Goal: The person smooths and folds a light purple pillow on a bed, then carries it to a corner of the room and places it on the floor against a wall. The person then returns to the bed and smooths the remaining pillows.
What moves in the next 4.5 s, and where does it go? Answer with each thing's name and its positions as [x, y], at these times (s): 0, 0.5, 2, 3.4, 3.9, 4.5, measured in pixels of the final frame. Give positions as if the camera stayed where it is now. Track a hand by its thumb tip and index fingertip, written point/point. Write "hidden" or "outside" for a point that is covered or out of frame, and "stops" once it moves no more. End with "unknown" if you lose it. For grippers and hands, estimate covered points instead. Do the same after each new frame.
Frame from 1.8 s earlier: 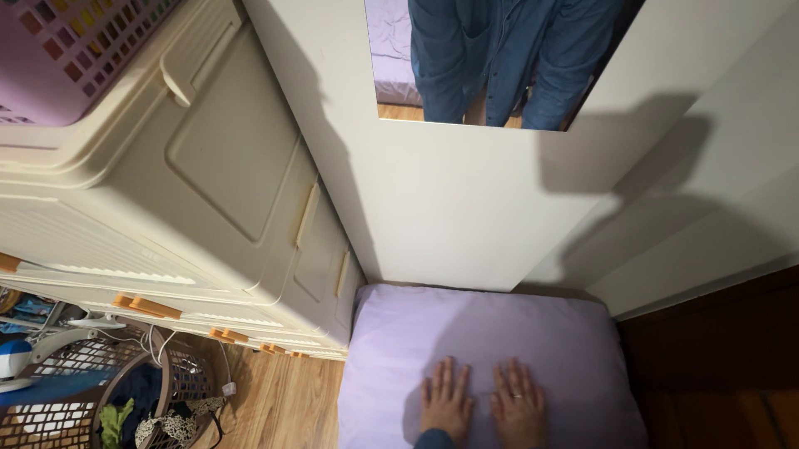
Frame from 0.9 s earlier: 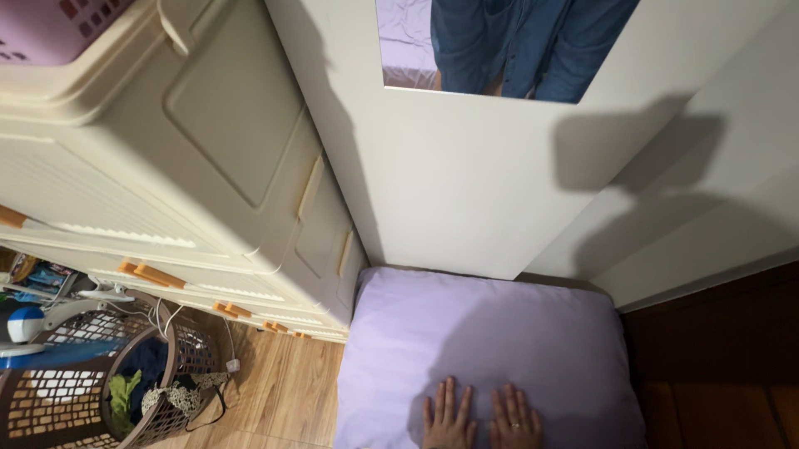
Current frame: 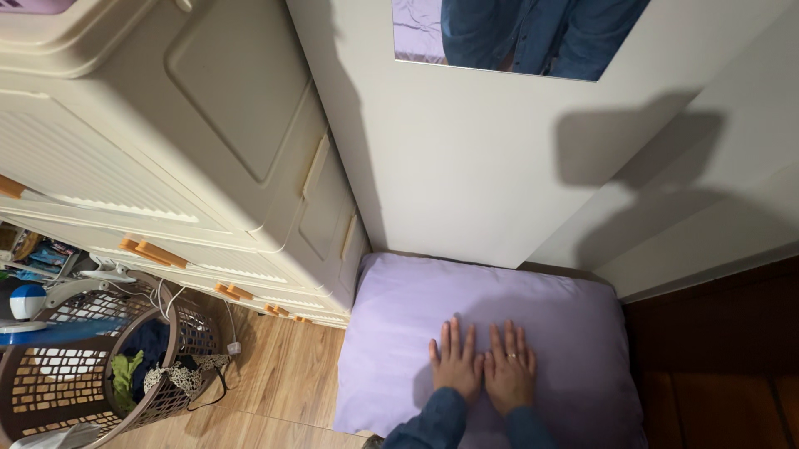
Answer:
left hand: [480, 356]/[468, 325] [431, 350]/[420, 320] [398, 293]/[384, 273] [302, 445]/[271, 435] outside outside
right hand: [489, 357]/[495, 330] [534, 366]/[547, 342] [569, 319]/[583, 299] [508, 368]/[521, 343] [346, 368]/[337, 336] outside

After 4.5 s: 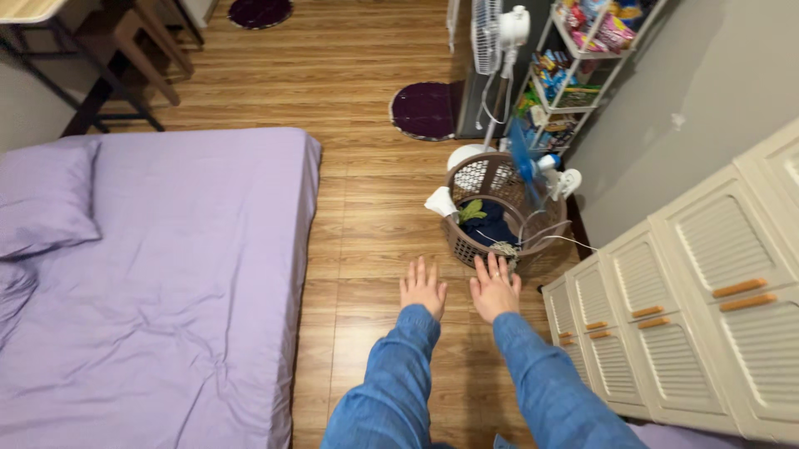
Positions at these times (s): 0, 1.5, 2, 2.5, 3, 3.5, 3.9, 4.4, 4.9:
left hand: [444, 283]/[434, 262] [286, 147]/[266, 139] [247, 124]/[227, 116] [246, 100]/[231, 91] [251, 68]/[236, 61] [239, 36]/[226, 28] [246, 27]/[235, 19] [253, 14]/[244, 9] [255, 2]/outside
right hand: [475, 278]/[479, 256] [298, 122]/[290, 105] [265, 104]/[259, 90] [255, 84]/[253, 69] [259, 54]/[258, 41] [249, 29]/[249, 17] [251, 17]/[253, 6] [256, 4]/outside outside

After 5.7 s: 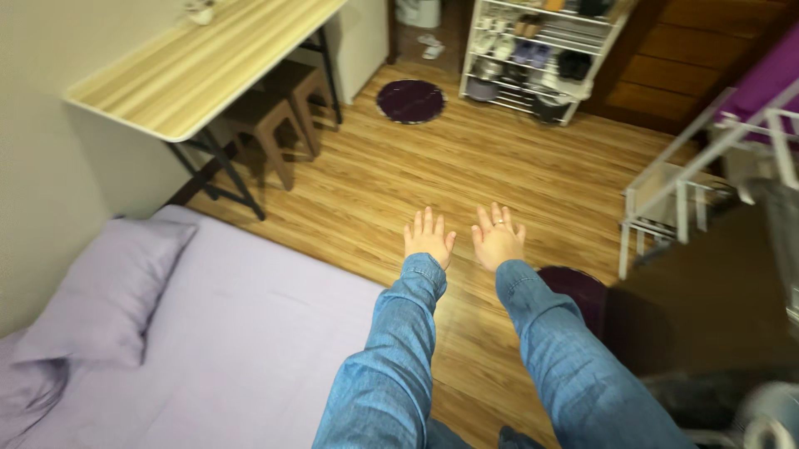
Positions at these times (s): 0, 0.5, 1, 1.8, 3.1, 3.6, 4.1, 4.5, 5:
light purple pillow: [107, 291] [107, 291] [107, 291] [107, 291] [107, 291] [107, 291] [107, 291] [107, 291] outside
left hand: [453, 234]/[439, 214] [398, 208]/[381, 195] [370, 184]/[351, 178] [248, 136]/[228, 136] [73, 172]/[55, 187] [24, 195]/[9, 213] outside outside outside
right hand: [475, 228]/[482, 206] [420, 198]/[420, 178] [389, 165]/[383, 146] [263, 108]/[252, 93] [68, 150]/[48, 149] [13, 172]/outside outside [12, 211]/outside outside/[11, 215]

